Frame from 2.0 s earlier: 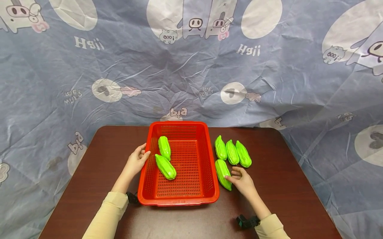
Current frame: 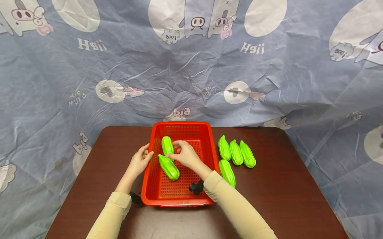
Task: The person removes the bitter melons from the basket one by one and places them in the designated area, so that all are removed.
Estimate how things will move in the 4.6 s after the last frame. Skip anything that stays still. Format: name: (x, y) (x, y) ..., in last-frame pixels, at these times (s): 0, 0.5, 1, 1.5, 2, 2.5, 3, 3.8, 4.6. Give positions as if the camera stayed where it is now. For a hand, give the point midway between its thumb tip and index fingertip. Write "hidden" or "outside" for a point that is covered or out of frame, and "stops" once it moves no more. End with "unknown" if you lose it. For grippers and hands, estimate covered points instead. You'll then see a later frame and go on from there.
green bitter melon: (169, 168) (169, 168) (169, 168) (168, 168) (168, 168) (170, 160) (177, 151) (209, 143) (237, 155)
right hand: (173, 150) (169, 157) (171, 164) (171, 168) (171, 167) (174, 158) (181, 149) (213, 141) (242, 153)

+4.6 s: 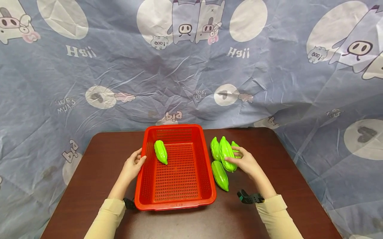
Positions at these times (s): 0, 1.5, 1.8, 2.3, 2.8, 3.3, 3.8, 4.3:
green bitter melon: (227, 155) (234, 177) stops
right hand: (232, 153) (239, 176) (238, 177) (238, 177) (239, 176) (242, 169) (237, 156) (224, 148)

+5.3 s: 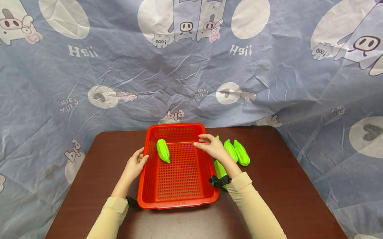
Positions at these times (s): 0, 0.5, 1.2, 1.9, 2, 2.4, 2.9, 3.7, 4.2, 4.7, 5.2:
green bitter melon: (163, 151) (163, 151) (163, 151) (163, 151) (163, 151) (162, 150) (163, 150) (163, 150) (164, 149) (169, 146) (179, 141)
right hand: (201, 140) (186, 141) (175, 146) (169, 150) (169, 150) (169, 154) (168, 156) (169, 155) (171, 152) (177, 149) (187, 144)

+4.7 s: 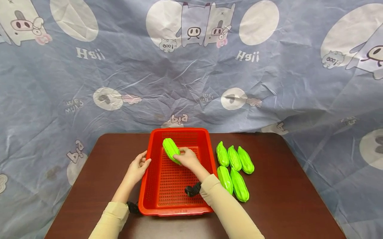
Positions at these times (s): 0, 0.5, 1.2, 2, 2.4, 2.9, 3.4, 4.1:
green bitter melon: (172, 151) (182, 146) (205, 148) (237, 163) (246, 170) (252, 181) (252, 184) (252, 188)
right hand: (180, 153) (191, 149) (215, 152) (247, 168) (255, 175) (261, 185) (261, 188) (260, 190)

